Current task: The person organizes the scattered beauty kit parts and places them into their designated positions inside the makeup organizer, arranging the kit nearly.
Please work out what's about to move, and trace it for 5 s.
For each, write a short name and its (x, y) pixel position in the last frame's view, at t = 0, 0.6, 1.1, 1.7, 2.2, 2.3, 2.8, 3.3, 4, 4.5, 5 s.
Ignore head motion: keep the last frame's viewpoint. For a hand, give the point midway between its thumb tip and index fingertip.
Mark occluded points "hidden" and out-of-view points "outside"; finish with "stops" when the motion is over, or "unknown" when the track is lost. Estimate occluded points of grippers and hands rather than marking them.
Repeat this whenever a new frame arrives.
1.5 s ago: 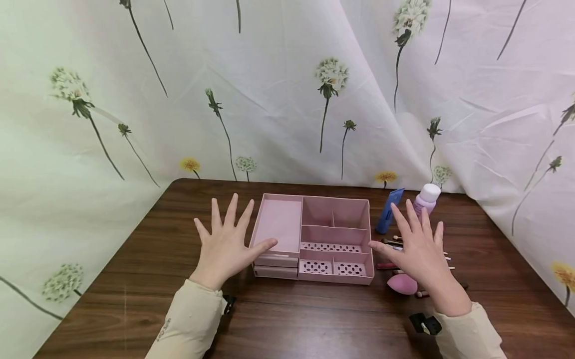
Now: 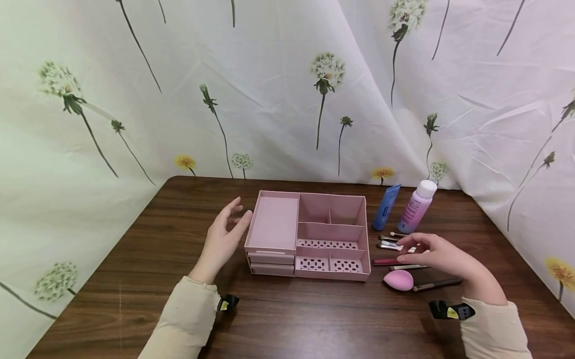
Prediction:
pink makeup sponge: (399, 280) (398, 279) (397, 281) (393, 268) (372, 258) (367, 256) (340, 253) (329, 249) (316, 255) (314, 258) (317, 262)
left hand: (234, 205) (241, 210) (242, 211) (244, 214) unknown
right hand: (385, 252) (385, 274) (384, 280) (379, 267) (360, 257) (355, 255) (329, 252) (318, 249) (306, 255) stops

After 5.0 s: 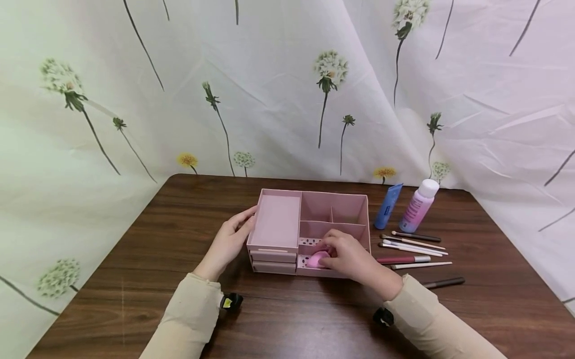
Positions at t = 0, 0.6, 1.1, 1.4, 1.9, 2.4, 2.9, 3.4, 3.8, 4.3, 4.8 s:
slim red lip gloss tube: (403, 260) (403, 260) (403, 260) (403, 260) (403, 260) (403, 260) (401, 257) (401, 254) (403, 244) (399, 235) (390, 231)
right hand: (307, 255) (322, 246) (359, 239) (373, 239) (384, 247) (392, 257) (393, 258) (393, 255) (391, 247) (387, 239) (380, 234)

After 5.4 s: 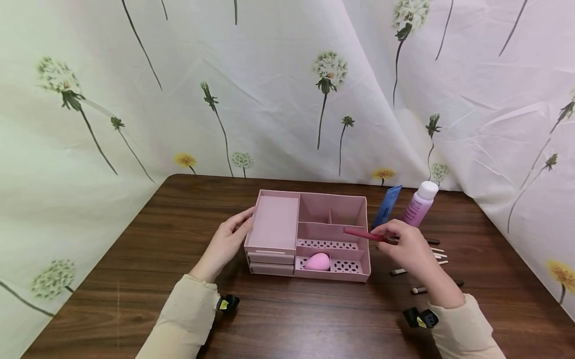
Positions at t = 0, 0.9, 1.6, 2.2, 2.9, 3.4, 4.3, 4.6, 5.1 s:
slim red lip gloss tube: (371, 236) (347, 237) (339, 239) (335, 241) (333, 243) (332, 241) (331, 239) hidden hidden
right hand: (363, 239) (340, 239) (331, 241) (328, 243) (327, 244) (326, 243) stops

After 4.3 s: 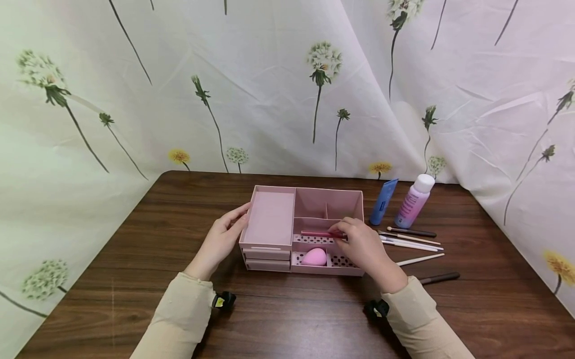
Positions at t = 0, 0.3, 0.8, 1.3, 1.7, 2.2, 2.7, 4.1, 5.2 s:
blue squeeze tube: (384, 201) (384, 201) (384, 201) (384, 201) (384, 201) (384, 201) (384, 201) (385, 204) (383, 189)
right hand: (320, 236) (322, 236) (321, 234) (340, 213) (358, 197) (373, 182) (377, 181) (374, 201) (373, 188)

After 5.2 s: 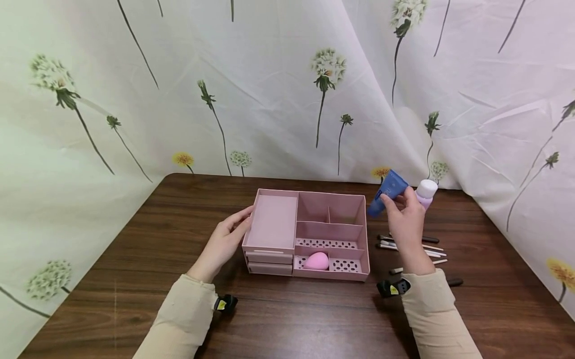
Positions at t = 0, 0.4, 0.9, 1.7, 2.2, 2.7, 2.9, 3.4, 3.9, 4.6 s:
blue squeeze tube: (386, 193) (382, 193) (380, 195) (386, 190) (378, 189) (353, 197) (340, 201) (330, 207) (325, 210) (321, 210)
right hand: (376, 192) (371, 192) (368, 192) (375, 188) (367, 189) (342, 196) (329, 202) (320, 205) stops

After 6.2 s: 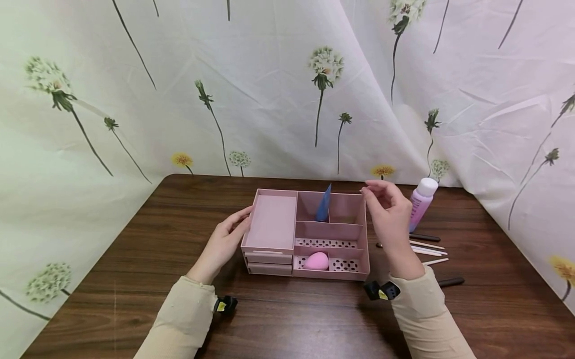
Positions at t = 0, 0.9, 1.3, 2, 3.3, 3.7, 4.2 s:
pink bottle with white cap: (419, 204) (419, 204) (419, 204) (419, 204) (416, 207) (415, 209) (408, 198)
right hand: (353, 186) (379, 178) (399, 175) (416, 180) (408, 191) (408, 192) (406, 182)

